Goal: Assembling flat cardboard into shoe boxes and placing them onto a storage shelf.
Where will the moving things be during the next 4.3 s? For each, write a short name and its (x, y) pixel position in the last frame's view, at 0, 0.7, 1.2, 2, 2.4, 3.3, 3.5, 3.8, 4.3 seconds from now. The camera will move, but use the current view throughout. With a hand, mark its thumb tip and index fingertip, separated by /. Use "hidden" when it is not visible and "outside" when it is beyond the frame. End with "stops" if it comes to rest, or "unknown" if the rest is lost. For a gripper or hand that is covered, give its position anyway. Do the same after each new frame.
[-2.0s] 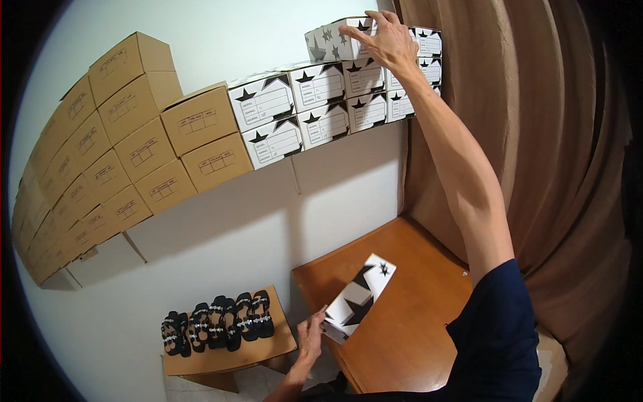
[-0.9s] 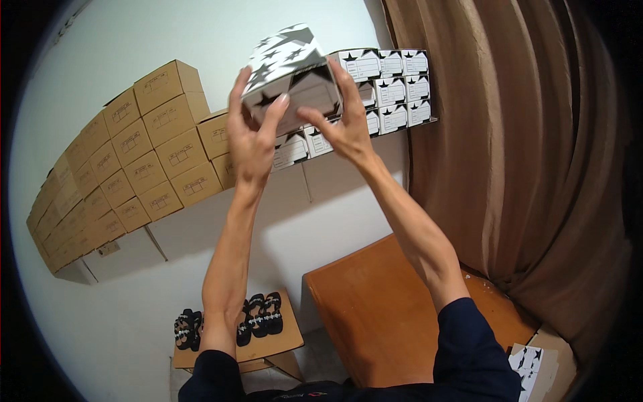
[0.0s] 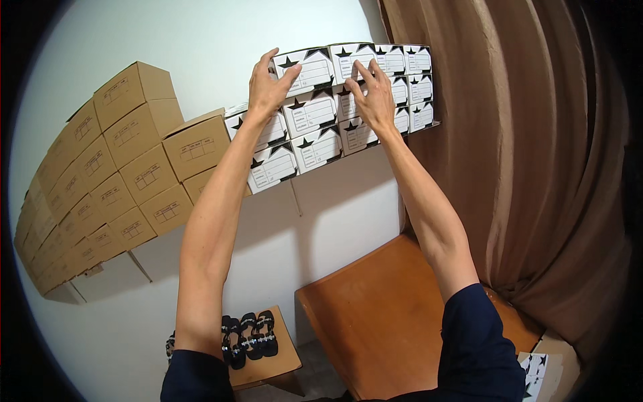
white star-patterned folding shoe box: (532, 375) (532, 375) (532, 375) (530, 393) (459, 371) (423, 365) (426, 366) (435, 370) (436, 371)
left hand: (301, 67)/(274, 51) (298, 68)/(263, 47) (373, 316)/(360, 288) (398, 366)/(402, 342) (393, 358)/(389, 342) (382, 358)/(379, 350) (387, 352)/(382, 354) (399, 351)/(397, 343) (412, 352)/(409, 339)
right hand: (348, 82)/(357, 63) (344, 87)/(356, 67) (468, 332)/(488, 324) (511, 396)/(512, 397) (443, 390)/(445, 382) (426, 396)/(424, 383) (436, 373)/(435, 368) (438, 359)/(442, 359) (452, 382)/(477, 369)

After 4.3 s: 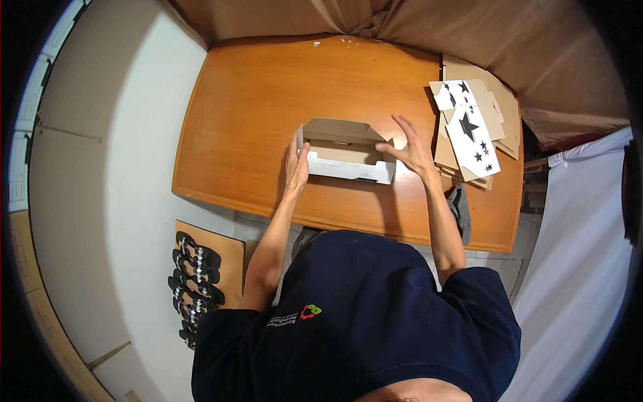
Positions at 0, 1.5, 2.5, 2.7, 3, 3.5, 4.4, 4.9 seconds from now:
left hand: (307, 144)/(294, 134) (319, 173)/(302, 154) (317, 159)/(306, 141) (320, 160)/(311, 151) (324, 159)/(304, 140) (296, 145)/(298, 151) (304, 166)/(300, 156) (308, 170)/(303, 158)
right hand: (378, 145)/(394, 118) (381, 161)/(394, 145) (380, 148)/(388, 133) (375, 145)/(388, 136) (369, 150)/(386, 133) (389, 136)/(391, 143) (385, 153)/(386, 146) (384, 165)/(386, 145)

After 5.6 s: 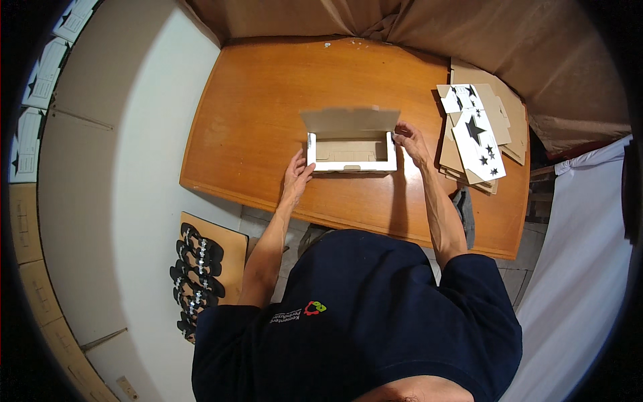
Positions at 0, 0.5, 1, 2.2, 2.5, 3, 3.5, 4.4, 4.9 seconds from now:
white star-patterned folding shoe box: (351, 148) (349, 153) (351, 153) (350, 152) (351, 151) (351, 152) (350, 150) (338, 141) (327, 116)
left hand: (315, 164)/(302, 152) (326, 178)/(309, 153) (335, 177)/(329, 156) (335, 181)/(335, 163) (343, 180)/(345, 171) (342, 179)/(342, 176) (341, 174)/(339, 166) (335, 158)/(334, 159) (310, 157)/(292, 154)
right hand: (397, 140)/(391, 124) (370, 173)/(375, 148) (370, 177)/(372, 153) (367, 180)/(366, 158) (359, 180)/(354, 170) (359, 183)/(353, 175) (357, 174)/(360, 168) (358, 184)/(367, 160) (356, 155)/(366, 126)

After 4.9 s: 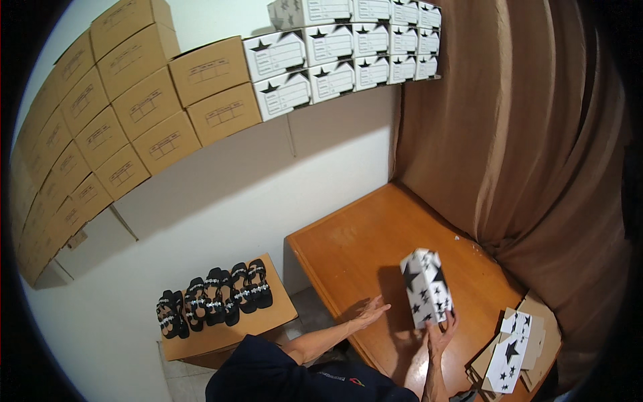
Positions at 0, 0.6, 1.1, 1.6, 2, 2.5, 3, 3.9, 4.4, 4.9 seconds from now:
white star-patterned folding shoe box: (426, 287) (271, 0) (268, 14) (272, 25) (272, 25) (272, 25) (272, 25) hidden hidden hidden
white star-patterned folding shoe box: (507, 352) (507, 352) (507, 352) (507, 352) (507, 352) (515, 350) (476, 320) (425, 333) (424, 330) (416, 332)
left hand: (392, 306)/(379, 294) (219, 54)/(203, 30) (213, 71)/(204, 46) (252, 106)/(248, 77) (384, 268)/(388, 242) (401, 319)/(412, 293) (401, 319)/(394, 298) (404, 320)/(397, 299) (388, 306)/(397, 295) (385, 303)/(395, 293)
right hand: (426, 324)/(445, 310) (260, 11)/outside (241, 21)/outside (289, 77)/(318, 48) (448, 290)/(465, 284) (486, 362)/(500, 365) (463, 347)/(467, 346) (432, 311)/(431, 318) (445, 347)/(450, 340) (429, 373)/(443, 347)

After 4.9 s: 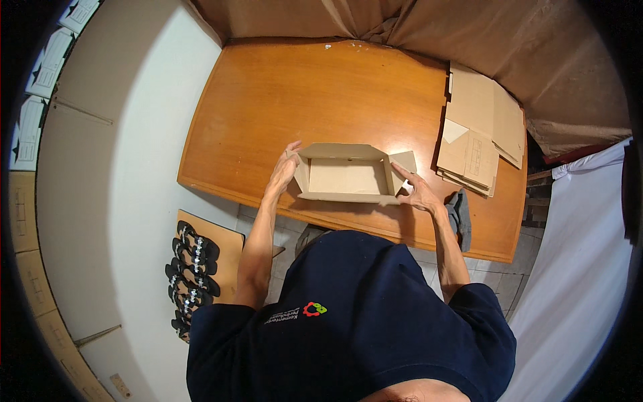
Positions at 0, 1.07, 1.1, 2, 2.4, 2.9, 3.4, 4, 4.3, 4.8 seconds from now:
white star-patterned folding shoe box: (348, 174) (350, 170) (350, 170) (352, 173) (352, 176) (349, 153) stops
left hand: (297, 162)/(300, 143) (319, 171)/(315, 167) (319, 171)/(315, 167) (327, 169)/(313, 151) (327, 169)/(305, 151) (284, 152)/(298, 153) (305, 168)/(301, 161) (317, 180)/(308, 166) (311, 171)/(295, 157) (312, 171)/(297, 158)
right hand: (400, 199)/(393, 164) (385, 173)/(387, 156) (385, 173)/(388, 155) (375, 160)/(387, 149) (372, 166)/(386, 150) (418, 142)/(395, 148) (393, 157)/(391, 155) (377, 179)/(385, 161) (385, 165)/(396, 148) (393, 146)/(385, 127)

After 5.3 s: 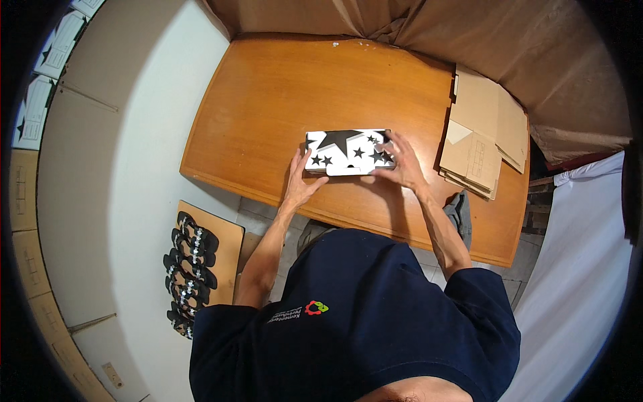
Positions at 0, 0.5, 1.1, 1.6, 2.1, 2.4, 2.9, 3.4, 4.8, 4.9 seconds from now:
white star-patterned folding shoe box: (349, 152) (348, 149) (350, 150) (347, 158) (348, 157) (348, 156) (350, 157) (351, 158) (290, 125) (228, 85)
left hand: (325, 178)/(308, 149) (332, 171)/(317, 149) (334, 179)/(334, 161) (330, 159)/(328, 149) (344, 164)/(341, 153) (343, 161)/(341, 156) (344, 159)/(338, 153) (341, 164)/(333, 150) (239, 135)/(215, 116) (154, 128)/(120, 104)
right hand: (379, 164)/(383, 145) (371, 169)/(366, 151) (372, 172)/(365, 158) (366, 157)/(363, 143) (356, 161)/(353, 151) (357, 160)/(354, 152) (352, 157)/(359, 152) (346, 160)/(360, 152) (342, 179)/(348, 146) (314, 148)/(323, 111)

